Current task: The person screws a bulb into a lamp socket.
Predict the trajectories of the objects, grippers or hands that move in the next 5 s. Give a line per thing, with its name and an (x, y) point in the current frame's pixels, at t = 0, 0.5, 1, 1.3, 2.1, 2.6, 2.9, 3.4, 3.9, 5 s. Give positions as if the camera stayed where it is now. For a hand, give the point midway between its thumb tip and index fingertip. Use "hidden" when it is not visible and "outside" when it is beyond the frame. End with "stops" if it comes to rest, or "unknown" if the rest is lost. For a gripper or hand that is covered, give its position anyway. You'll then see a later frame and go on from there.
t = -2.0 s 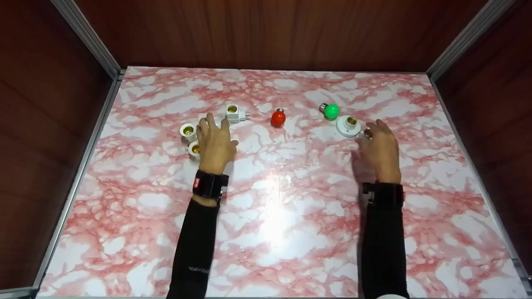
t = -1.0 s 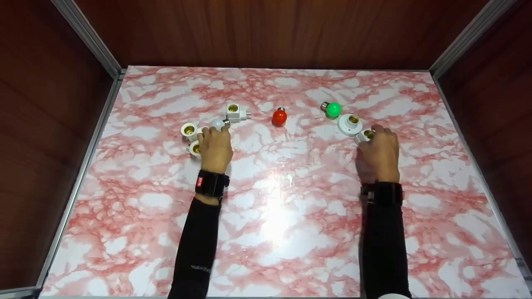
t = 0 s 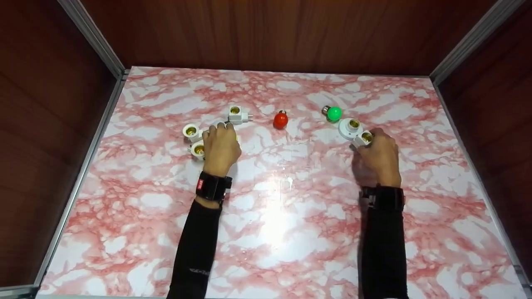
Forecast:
yellow bulb: hidden (246, 134) (259, 132) (266, 132) (287, 129) (294, 132) (296, 133) stops
white square plug-in socket: (364, 140) (360, 135) (358, 133) (357, 131) (337, 129) (328, 133) (324, 133) (320, 134) stops
left hand: (235, 131) (250, 129) (263, 128) (270, 128) (292, 126) (299, 130) (301, 131) (302, 131) (303, 131) (305, 134)
right hand: (366, 137) (365, 134) (365, 134) (365, 131) (346, 125) (336, 129) (332, 131) (325, 133) (327, 132) (329, 131)

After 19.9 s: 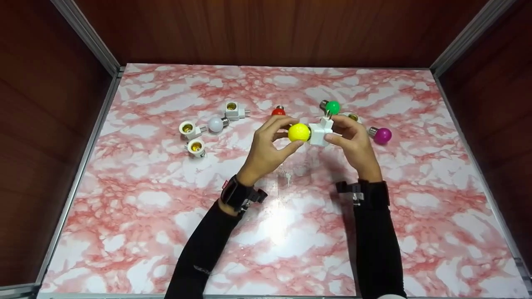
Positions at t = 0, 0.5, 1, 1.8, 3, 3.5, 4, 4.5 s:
yellow bulb: (299, 133) (300, 133) (297, 131) (294, 133) (303, 138) (321, 151) (341, 154) (350, 162)
white square plug-in socket: (320, 132) (320, 133) (318, 129) (312, 134) (316, 141) (329, 158) (336, 164) (342, 169)
left hand: (305, 129) (306, 130) (303, 126) (301, 129) (298, 131) (261, 120) (234, 116) (219, 118)
right hand: (330, 125) (330, 125) (329, 119) (311, 135) (317, 140) (334, 153) (344, 160) (351, 165)

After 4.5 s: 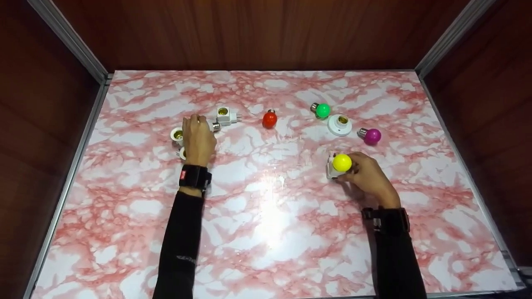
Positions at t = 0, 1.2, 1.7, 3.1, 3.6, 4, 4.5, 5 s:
white bulb: (211, 127) (216, 127) (221, 123) (239, 118) (241, 118) (242, 118) (246, 118) (252, 120)
round white lamp socket: (339, 125) (337, 124) (338, 123) (341, 113) (344, 112) (347, 110) (335, 107) (322, 112)
left hand: (210, 123) (219, 123) (227, 120) (246, 115) (248, 114) (249, 114) (252, 115) (258, 117)
right hand: (343, 166) (347, 127) (341, 119) (348, 112) (346, 109) (347, 107) (341, 106) (328, 110)

